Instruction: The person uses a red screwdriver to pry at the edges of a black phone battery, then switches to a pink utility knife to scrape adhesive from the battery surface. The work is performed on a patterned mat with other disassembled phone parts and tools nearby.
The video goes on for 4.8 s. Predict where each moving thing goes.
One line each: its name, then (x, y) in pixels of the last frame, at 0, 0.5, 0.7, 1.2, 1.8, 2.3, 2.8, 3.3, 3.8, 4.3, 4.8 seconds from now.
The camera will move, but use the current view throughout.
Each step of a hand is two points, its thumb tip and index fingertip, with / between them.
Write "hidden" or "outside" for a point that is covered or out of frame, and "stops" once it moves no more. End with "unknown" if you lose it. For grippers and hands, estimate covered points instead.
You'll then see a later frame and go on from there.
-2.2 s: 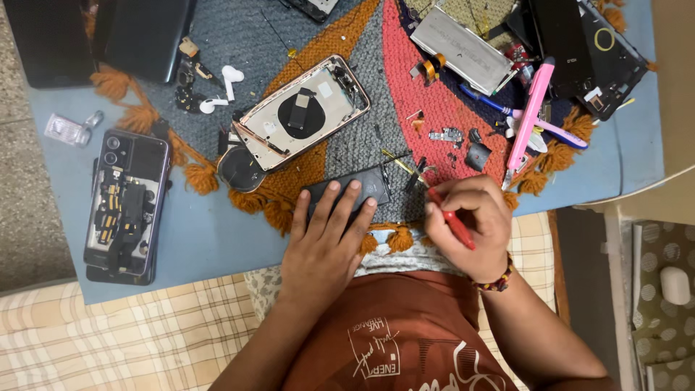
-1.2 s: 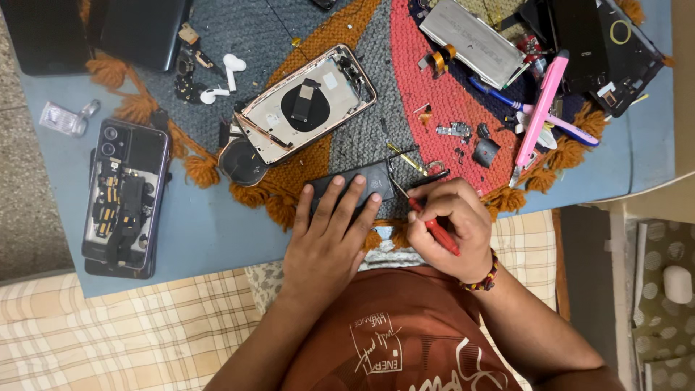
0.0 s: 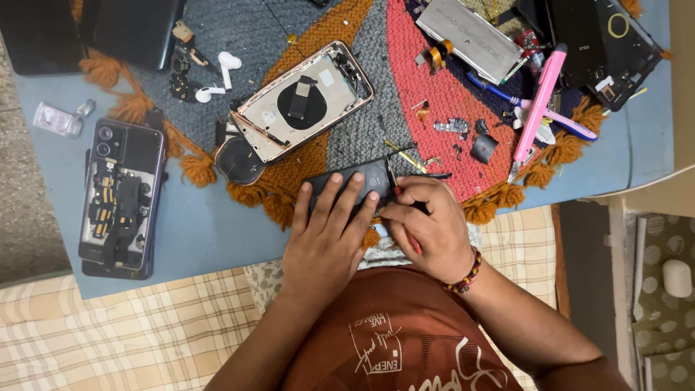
red screwdriver: (406, 220) (416, 222) (420, 223) (438, 198) (426, 189) (416, 189) (408, 191) (412, 196) (412, 191) (407, 189) (414, 201)
right hand: (390, 217)/(386, 212) (400, 211)/(396, 206) (406, 210)/(402, 205) (412, 172)/(413, 161) (410, 172)/(388, 149) (391, 169)/(386, 154) (390, 167)/(390, 157) (392, 168)/(394, 158) (382, 177)/(386, 157) (390, 168)/(389, 158) (390, 173)/(392, 164)

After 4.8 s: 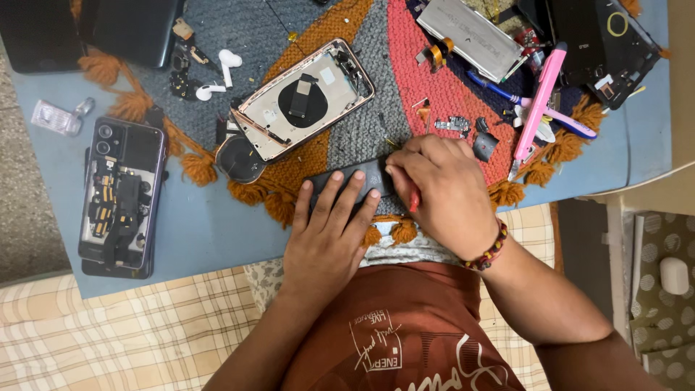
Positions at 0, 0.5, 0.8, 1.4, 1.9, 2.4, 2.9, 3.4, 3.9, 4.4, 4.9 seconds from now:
red screwdriver: (415, 199) (443, 201) (463, 195) (484, 182) (484, 180) (473, 192) (437, 200) (435, 198) (435, 199) (428, 208) (431, 205)
short black tape strip: hidden hidden (420, 171) (435, 152) (447, 136) stops
right hand: (391, 171)/(393, 161) (411, 186)/(415, 176) (432, 177)/(435, 168) (456, 157)/(463, 149) (469, 154)/(464, 145) (454, 166)/(452, 159) (405, 192)/(408, 175) (405, 187)/(407, 171) (405, 187)/(409, 172) (396, 206)/(398, 195) (403, 196)/(402, 182)

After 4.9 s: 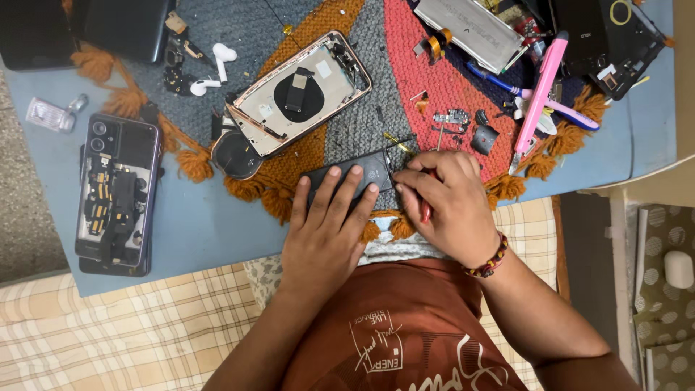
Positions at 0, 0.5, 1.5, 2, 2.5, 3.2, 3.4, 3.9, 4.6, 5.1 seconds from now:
red screwdriver: (428, 200) (464, 197) (452, 218) (447, 217) (460, 235) (420, 222) (416, 225) (417, 219) stops
left hand: (358, 232)/(372, 188) (359, 234)/(373, 188) (359, 234)/(375, 187) (359, 235)/(375, 188) (358, 233)/(374, 187) (360, 233)/(373, 185) (360, 234)/(372, 187) (360, 233)/(373, 187) (361, 235)/(372, 188) (376, 241)/(364, 191)
right hand: (400, 190)/(398, 177) (446, 176)/(441, 165) (427, 203)/(441, 204) (423, 201)/(437, 204) (440, 227)/(446, 206) (385, 224)/(396, 211) (379, 219)/(392, 212) (383, 213)/(400, 207) (384, 214)/(391, 206) (387, 212)/(393, 203)

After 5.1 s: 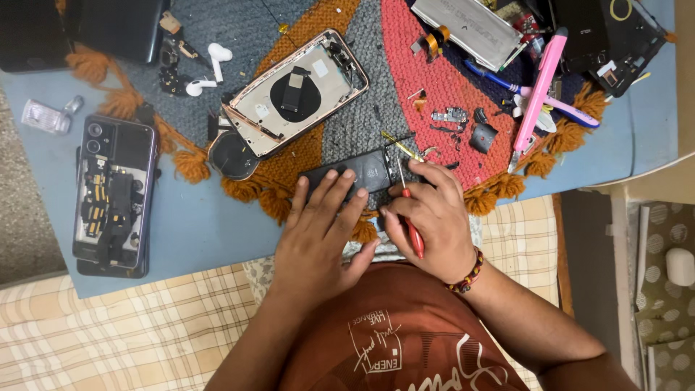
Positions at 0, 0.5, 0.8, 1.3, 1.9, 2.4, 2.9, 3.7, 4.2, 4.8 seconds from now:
red screwdriver: (412, 218) (412, 218) (414, 214) (429, 194) (415, 199) (411, 199) (416, 198) (430, 198) (497, 157) (448, 183)
left hand: (373, 241)/(361, 191) (371, 236)/(365, 196) (374, 237)/(364, 197) (386, 242)/(363, 198) (384, 237)/(362, 198) (381, 237)/(362, 197) (387, 242)/(362, 198) stops
right hand: (385, 212)/(390, 202) (385, 211)/(390, 202) (387, 211)/(393, 201) (400, 188)/(412, 181) (400, 192)/(401, 184) (397, 192)/(396, 184) (397, 189)/(400, 183) (410, 189)/(413, 185) (469, 140)/(480, 137) (420, 172)/(429, 167)

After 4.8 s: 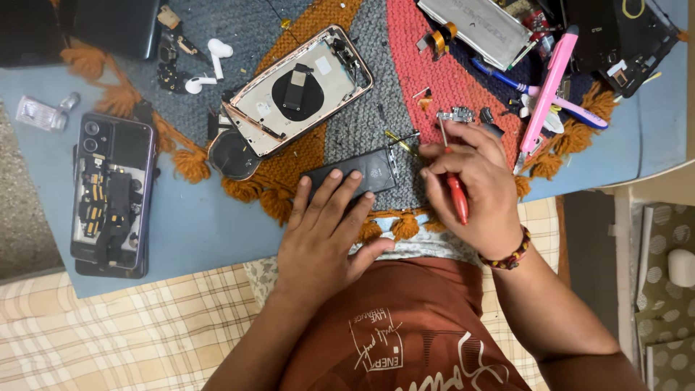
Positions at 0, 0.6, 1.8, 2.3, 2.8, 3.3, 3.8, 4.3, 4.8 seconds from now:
red screwdriver: (454, 185) (447, 176) (450, 173) (466, 176) (432, 168) (433, 169) (427, 166) (429, 165) (449, 177)
left hand: (392, 245)/(367, 198) (391, 246)/(366, 199) (328, 181)/(335, 161) (335, 177)/(342, 162) (332, 181)/(345, 164) (332, 179)/(343, 164) (332, 182)/(344, 164) (335, 181)/(345, 164) (366, 207)/(352, 173)
right hand: (425, 172)/(435, 169) (417, 165)/(433, 161) (419, 163)/(434, 158) (424, 159)/(451, 153) (396, 165)/(416, 153) (398, 167)/(416, 154) (396, 168)/(413, 152) (395, 163)/(417, 150) (417, 164)/(437, 164)

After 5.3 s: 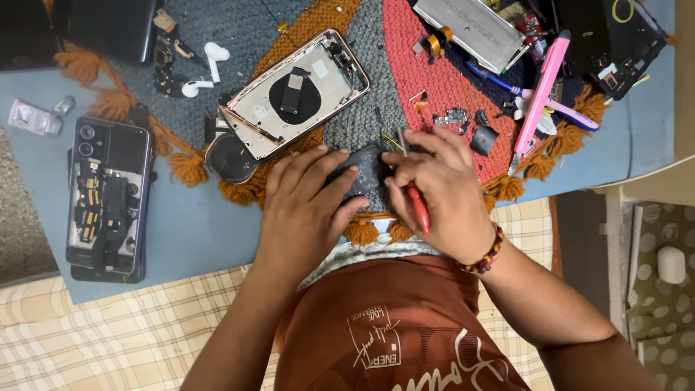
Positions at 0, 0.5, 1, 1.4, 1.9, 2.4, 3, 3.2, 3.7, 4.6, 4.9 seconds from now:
red screwdriver: (414, 193) (409, 193) (411, 192) (477, 181) (480, 175) (424, 179) (466, 224) (434, 231) (408, 236) stops
left hand: (365, 203)/(351, 171) (363, 203)/(350, 172) (362, 203)/(351, 172) (361, 202)/(351, 172) (351, 216)/(345, 190) (340, 217)/(335, 196) (339, 213)/(328, 201) (339, 211)/(328, 198) stops
right hand: (390, 184)/(401, 181) (390, 182)/(394, 181) (388, 182)/(396, 181) (446, 158)/(463, 156) (449, 156)/(468, 152) (390, 171)/(404, 160) (457, 213)/(453, 201) (417, 223)/(429, 218) (386, 227)/(400, 227) stops

